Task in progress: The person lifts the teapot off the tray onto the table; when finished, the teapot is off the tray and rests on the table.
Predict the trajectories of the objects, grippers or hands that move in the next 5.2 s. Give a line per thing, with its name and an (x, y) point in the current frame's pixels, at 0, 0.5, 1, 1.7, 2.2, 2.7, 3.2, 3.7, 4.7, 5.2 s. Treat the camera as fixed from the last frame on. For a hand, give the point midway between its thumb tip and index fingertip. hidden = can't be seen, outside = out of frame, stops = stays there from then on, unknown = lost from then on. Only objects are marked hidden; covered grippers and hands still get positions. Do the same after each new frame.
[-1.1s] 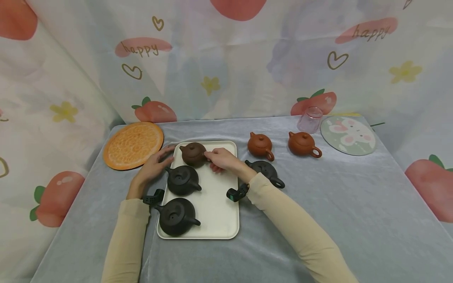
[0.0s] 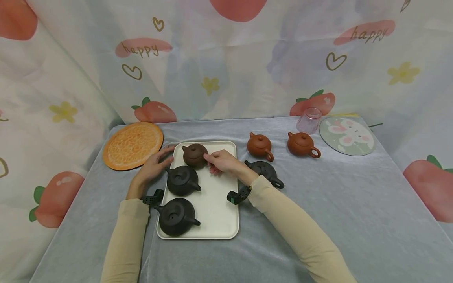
dark brown clay teapot: (195, 155) (198, 156) (200, 154) (201, 156) (209, 158) (220, 159) (232, 160) (245, 160) (273, 160) (287, 161)
right hand: (207, 163) (209, 164) (211, 162) (214, 164) (225, 167) (236, 168) (249, 168) (263, 170) (293, 172) (306, 173)

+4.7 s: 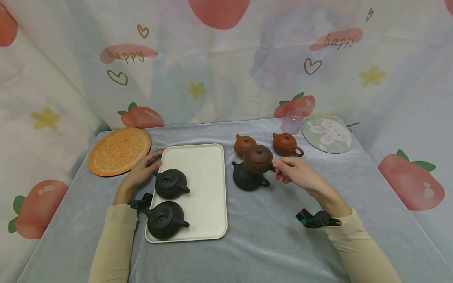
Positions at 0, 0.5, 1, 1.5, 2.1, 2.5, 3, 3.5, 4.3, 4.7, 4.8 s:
dark brown clay teapot: (258, 159) (271, 159) (279, 162) (285, 164) (288, 167) stops
right hand: (277, 169) (289, 170) (297, 172) (304, 175) (306, 178) (308, 179) (308, 180) (307, 179) (306, 177) (310, 174) (314, 173)

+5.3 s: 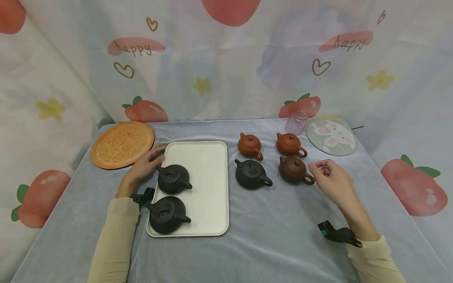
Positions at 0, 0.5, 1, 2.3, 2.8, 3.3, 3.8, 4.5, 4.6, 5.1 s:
black clay teapot: (173, 179) (173, 179) (173, 179) (173, 179) (173, 179) (173, 179) (175, 180) (182, 182) stops
right hand: (314, 167) (276, 170) (243, 179) (203, 191) (189, 188) (185, 190) (186, 191) (194, 190) stops

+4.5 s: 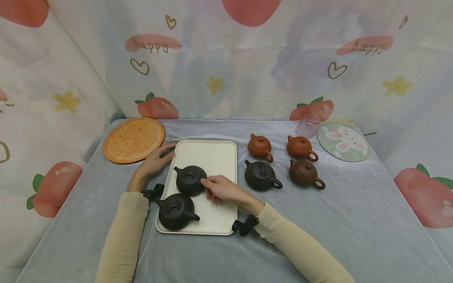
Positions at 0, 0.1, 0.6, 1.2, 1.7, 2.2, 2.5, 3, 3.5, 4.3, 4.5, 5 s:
black clay teapot: (191, 180) (192, 180) (194, 180) (195, 182) (199, 182) (202, 183) (205, 183) (214, 188) (220, 190) (229, 192) (233, 194) (240, 199)
right hand: (204, 189) (205, 188) (207, 188) (210, 189) (214, 190) (217, 191) (221, 192) (231, 198) (238, 200) (248, 203) (252, 206) (260, 211)

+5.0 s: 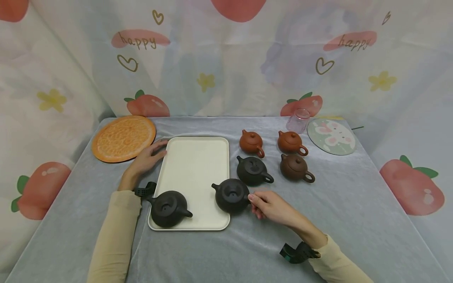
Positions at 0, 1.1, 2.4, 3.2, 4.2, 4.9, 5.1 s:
black clay teapot: (232, 195) (248, 202) (256, 208) stops
right hand: (251, 206) (268, 215) (277, 224) (279, 213) (225, 227) (192, 220) (187, 219)

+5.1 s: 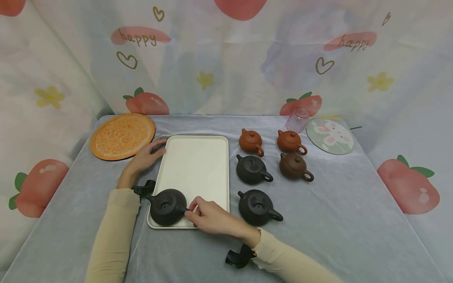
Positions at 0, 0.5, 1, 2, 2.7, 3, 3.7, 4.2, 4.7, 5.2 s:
large black clay teapot: (168, 207) (169, 207) (168, 207) (172, 207) (176, 206) (180, 205) (200, 194) (217, 187) (230, 183) (240, 180)
right hand: (187, 217) (183, 217) (183, 217) (187, 216) (194, 216) (199, 215) (220, 206) (237, 200) (251, 196) (262, 194)

